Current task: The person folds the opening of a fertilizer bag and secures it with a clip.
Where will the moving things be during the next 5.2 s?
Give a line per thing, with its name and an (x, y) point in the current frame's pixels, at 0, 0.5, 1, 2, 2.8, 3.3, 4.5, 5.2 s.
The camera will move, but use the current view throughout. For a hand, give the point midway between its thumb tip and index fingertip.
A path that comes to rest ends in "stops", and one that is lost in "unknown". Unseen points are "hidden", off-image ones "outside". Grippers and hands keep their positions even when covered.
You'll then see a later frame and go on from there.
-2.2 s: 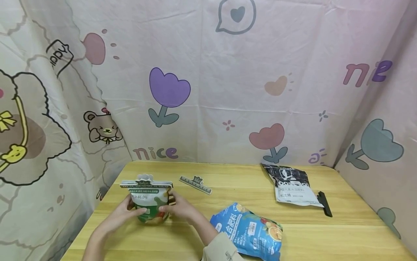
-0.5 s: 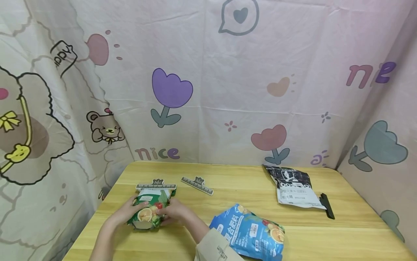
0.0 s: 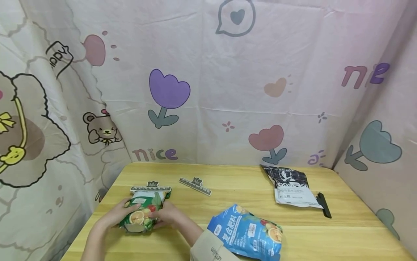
blue fertilizer bag: (248, 231) (248, 231) (248, 231) (246, 231) (246, 229) (245, 228) (244, 225) (242, 215)
right hand: (143, 215) (162, 201) (218, 188) (252, 224) (253, 222) (252, 221) (251, 221) (249, 211)

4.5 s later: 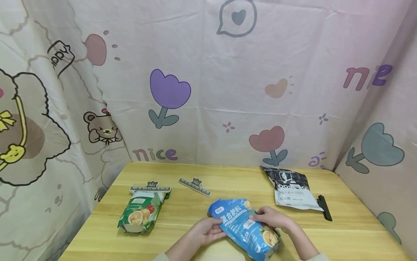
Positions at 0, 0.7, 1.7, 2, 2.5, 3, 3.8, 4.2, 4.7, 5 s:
blue fertilizer bag: (243, 226) (241, 216) (239, 213) (239, 210) (236, 205) (235, 201) (232, 204) stops
left hand: (220, 224) (218, 213) (221, 214) (219, 210) (216, 203) (214, 195) (212, 196) (213, 200) (216, 197) (215, 196)
right hand: (250, 222) (248, 212) (248, 208) (249, 205) (246, 202) (244, 201) (242, 205) (245, 204) (247, 198) (248, 197)

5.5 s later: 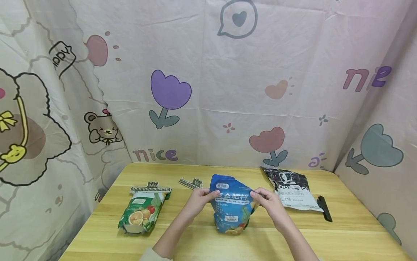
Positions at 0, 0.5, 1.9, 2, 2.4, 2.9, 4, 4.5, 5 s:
blue fertilizer bag: (232, 206) (232, 206) (232, 214) stops
left hand: (216, 195) (216, 194) (228, 198) (228, 198) (225, 198) (218, 198) (228, 204) (227, 205) (225, 201)
right hand: (247, 197) (248, 196) (239, 200) (240, 201) (242, 201) (248, 201) (232, 203) stops

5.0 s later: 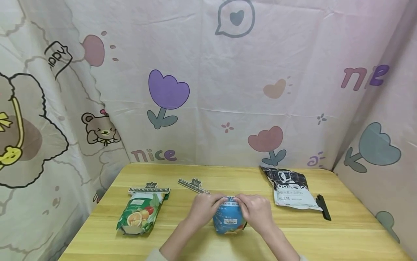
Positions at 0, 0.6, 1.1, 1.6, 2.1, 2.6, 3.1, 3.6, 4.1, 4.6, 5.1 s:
right hand: (231, 202) (238, 201) (242, 202) (245, 201) (231, 206) (231, 208) (231, 208) (232, 207) (233, 206) stops

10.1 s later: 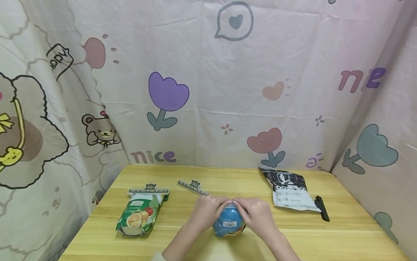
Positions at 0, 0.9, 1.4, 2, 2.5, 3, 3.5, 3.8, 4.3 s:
left hand: (227, 205) (222, 205) (219, 208) (215, 206) (214, 206) (214, 206) (214, 197) (202, 178) (189, 182)
right hand: (229, 205) (238, 205) (239, 209) (234, 208) stops

